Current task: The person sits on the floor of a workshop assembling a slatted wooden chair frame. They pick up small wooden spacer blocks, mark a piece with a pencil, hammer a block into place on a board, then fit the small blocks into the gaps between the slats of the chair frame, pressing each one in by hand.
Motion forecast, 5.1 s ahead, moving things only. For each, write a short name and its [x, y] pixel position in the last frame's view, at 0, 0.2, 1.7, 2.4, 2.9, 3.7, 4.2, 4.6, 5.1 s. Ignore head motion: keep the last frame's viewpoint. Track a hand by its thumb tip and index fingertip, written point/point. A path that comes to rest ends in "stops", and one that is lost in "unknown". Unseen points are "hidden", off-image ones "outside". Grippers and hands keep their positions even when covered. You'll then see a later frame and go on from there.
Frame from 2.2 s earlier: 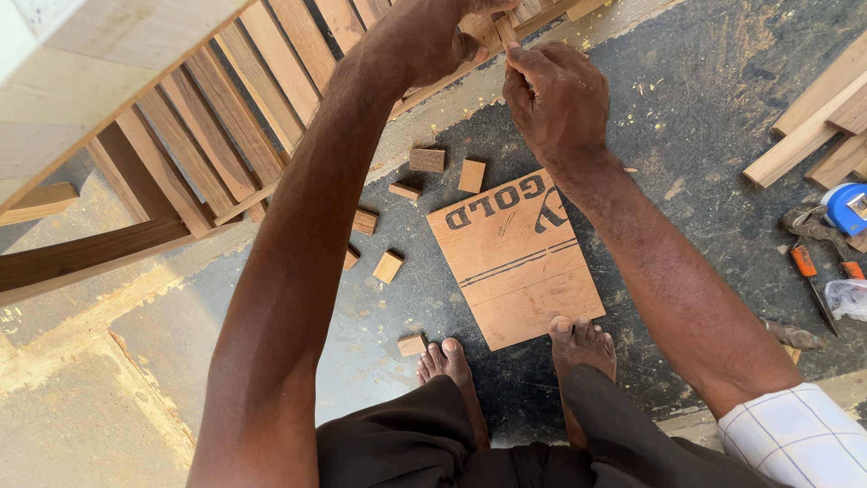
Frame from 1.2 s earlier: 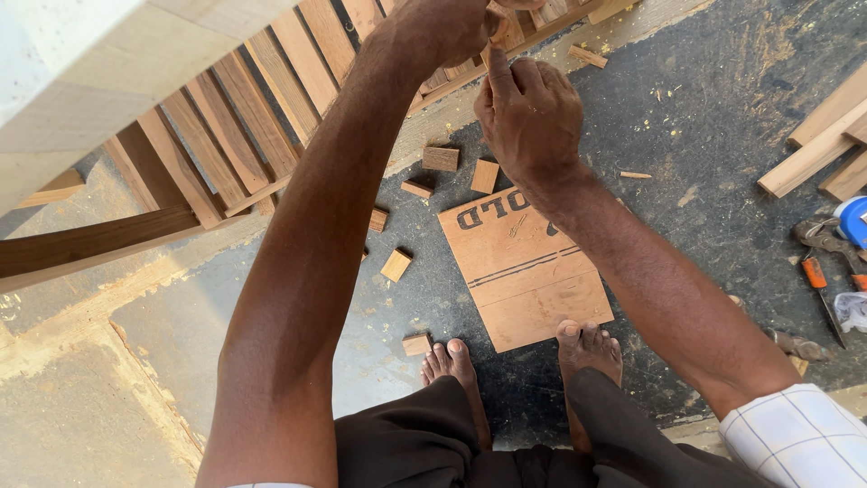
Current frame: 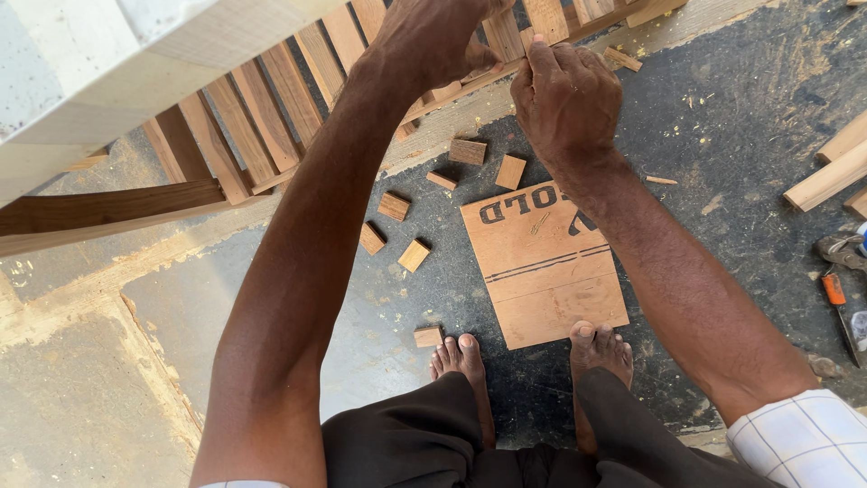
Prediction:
small wooden spacer block: [530, 39] [528, 39] [488, 62] stops
dark-grained wooden slat: hidden hidden [458, 68] [458, 68] [458, 68] [456, 33] [457, 37] [462, 49] [466, 59]
left hand: [501, 68]/[502, 5] [502, 56]/[499, 20] [468, 59]/[496, 16] [494, 38]/[504, 4] [459, 84]/[504, 10] [444, 43]/outside outside [453, 46]/[478, 1] [487, 47]/[484, 10]
right hand: [526, 57]/[539, 43] [526, 57]/[538, 43] [485, 82]/[497, 57] stops

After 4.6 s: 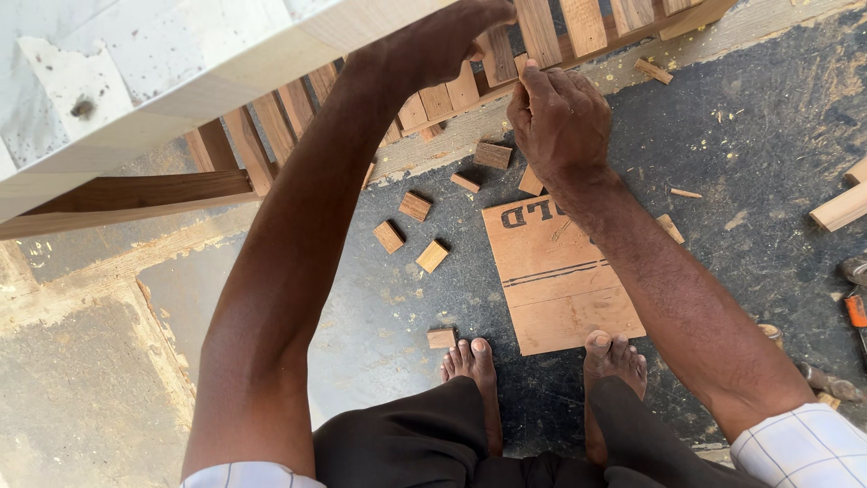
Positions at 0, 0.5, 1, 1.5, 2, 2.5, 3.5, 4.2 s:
small wooden spacer block: [522, 64] [523, 64] [524, 84] [488, 86] [485, 77] [488, 75] [491, 74] [492, 97]
light wooden slat: [462, 88] [462, 88] [462, 88] [462, 88] [462, 88] [455, 65] [464, 66] [467, 66]
left hand: [486, 51]/[515, 8] [519, 53]/[518, 17] [520, 54]/[506, 46] [533, 47]/[514, 42] [535, 44]/[512, 34] [454, 115]/[437, 40] [445, 123]/[436, 59] [431, 86]/[459, 73]
right hand: [520, 82]/[529, 67] [521, 83]/[530, 65] [512, 100]/[523, 84] [485, 104]/[493, 86] [482, 108]/[488, 76] [484, 98]/[493, 73] [491, 95]/[497, 75] [481, 106]/[494, 86]

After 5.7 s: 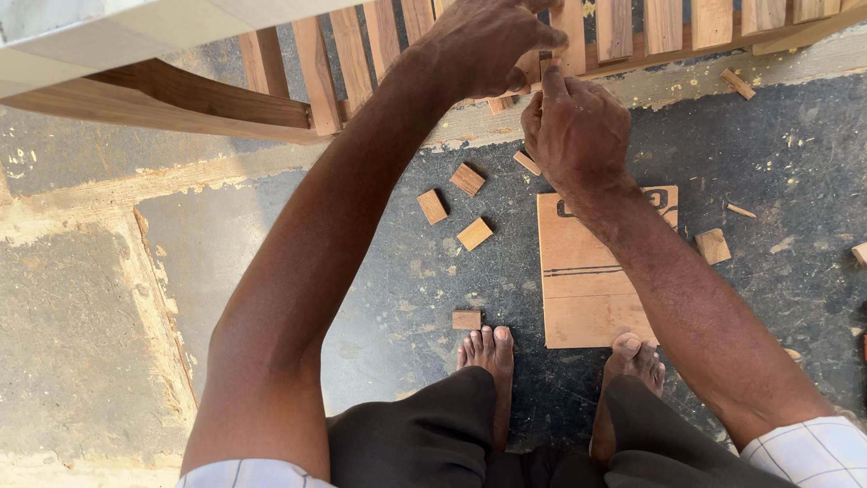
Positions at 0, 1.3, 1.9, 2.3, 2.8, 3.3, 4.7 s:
small wooden spacer block: [546, 64] hidden hidden hidden hidden hidden [510, 94]
light wooden slat: [569, 34] [564, 65] stops
light wooden slat: hidden [484, 55] [492, 75] [496, 83] [491, 93] [492, 89] [495, 97]
left hand: [521, 89]/[561, 42] [472, 58]/[484, 27] [503, 53]/[514, 28] [505, 93]/[524, 36] [496, 117]/[518, 41] [500, 81]/[520, 40] [492, 103]/[521, 67]
right hand: [537, 98]/[554, 69] [543, 117]/[538, 59] [552, 138]/[548, 75] [546, 147]/[551, 86] [542, 147]/[546, 81] [540, 143]/[546, 83] [505, 112]/[524, 88]

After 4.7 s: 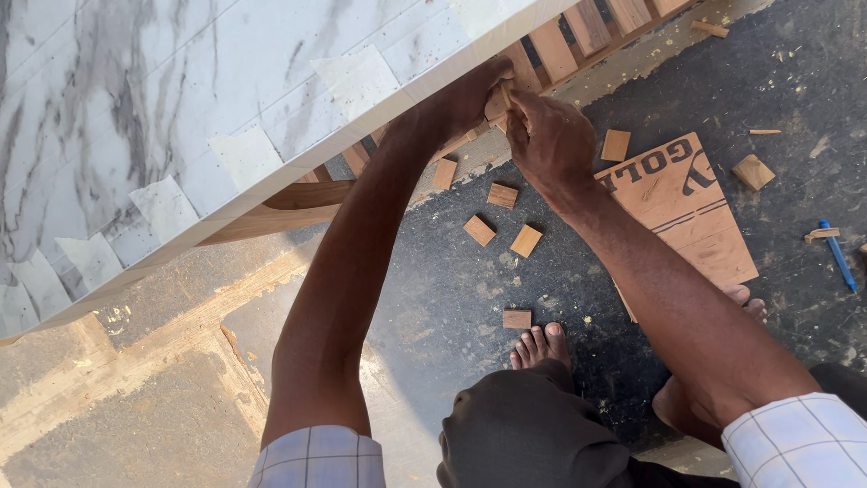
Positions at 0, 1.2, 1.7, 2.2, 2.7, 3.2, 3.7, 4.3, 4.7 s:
small wooden spacer block: [508, 95] [515, 102] [519, 110] [486, 147] [488, 130] [483, 122] [481, 120] stops
brown wooden slat: [522, 68] [522, 68] [514, 77] [508, 80] [493, 83] stops
light wooden slat: [494, 104] [487, 103] [486, 106] [484, 105] [484, 106] [482, 104] [480, 102] [457, 104] [457, 104]
left hand: [493, 110]/[507, 72] [500, 87]/[492, 55] [496, 97]/[509, 53] [505, 61]/[499, 45] [510, 76]/[509, 52] [504, 57]/[488, 48] [489, 68]/[472, 47] [474, 140]/[464, 113] [462, 125]/[468, 118]
right hand: [509, 111]/[518, 86] [519, 127]/[523, 101] [521, 129]/[524, 107] [487, 165]/[499, 131] [489, 147]/[495, 121] [486, 137]/[483, 102] stops

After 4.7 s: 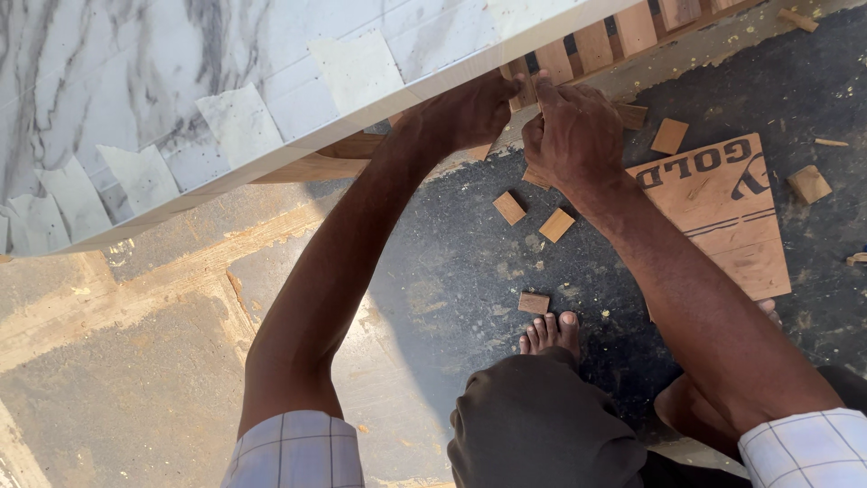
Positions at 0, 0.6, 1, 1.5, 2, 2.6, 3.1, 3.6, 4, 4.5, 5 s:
small wooden spacer block: [528, 89] [495, 142] [504, 107] [505, 99] [506, 98] [514, 83] [510, 95] [513, 106] [461, 161] [479, 107] [476, 105]
dark reddish wooden slat: hidden [483, 102] [483, 102] [483, 102] [484, 102] [487, 95] [489, 90] [488, 82] stops
left hand: [511, 96]/[516, 89] [465, 103]/[507, 75] [482, 102]/[508, 69] [486, 95]/[506, 62] [496, 104]/[488, 77] [498, 101]/[488, 95] [493, 117]/[477, 107] [463, 82]/[473, 58] [471, 83]/[471, 63] [473, 75]/[465, 62] [480, 69]/[462, 63]
right hand: [541, 114]/[544, 72] [503, 161]/[510, 106] [507, 137]/[513, 94] [508, 131]/[513, 89] [508, 133]/[515, 94] [506, 115]/[512, 89] [509, 129]/[517, 95] [513, 143]/[514, 103] [473, 174]/[490, 118] [480, 143]/[480, 111] [478, 138]/[474, 106]

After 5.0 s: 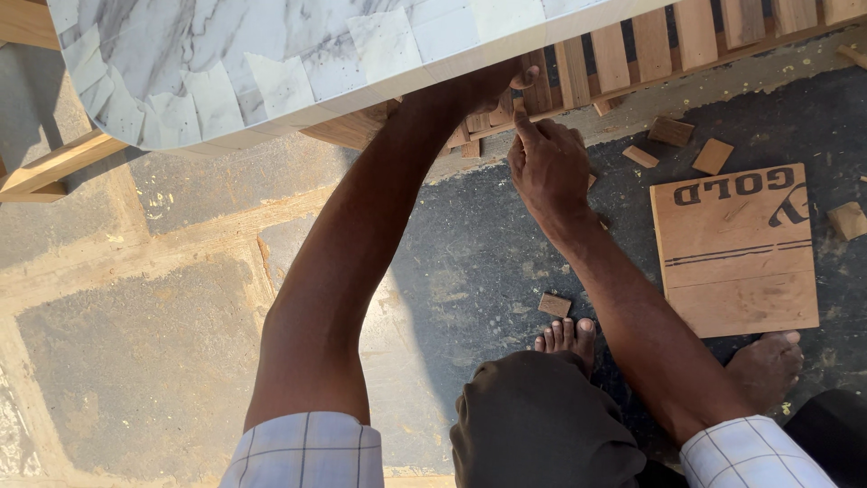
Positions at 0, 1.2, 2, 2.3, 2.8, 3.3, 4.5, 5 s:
small wooden spacer block: [520, 107] [523, 111] [523, 111] [523, 111] [523, 111] [523, 107] [495, 130] [479, 137]
right hand: [519, 139]/[520, 107] [459, 150]/[467, 138] [487, 120]/[479, 134] [452, 131]/[448, 141] [484, 138]/[484, 151] [524, 118]/[534, 127] [500, 144]/[498, 148] [484, 154]/[483, 146]

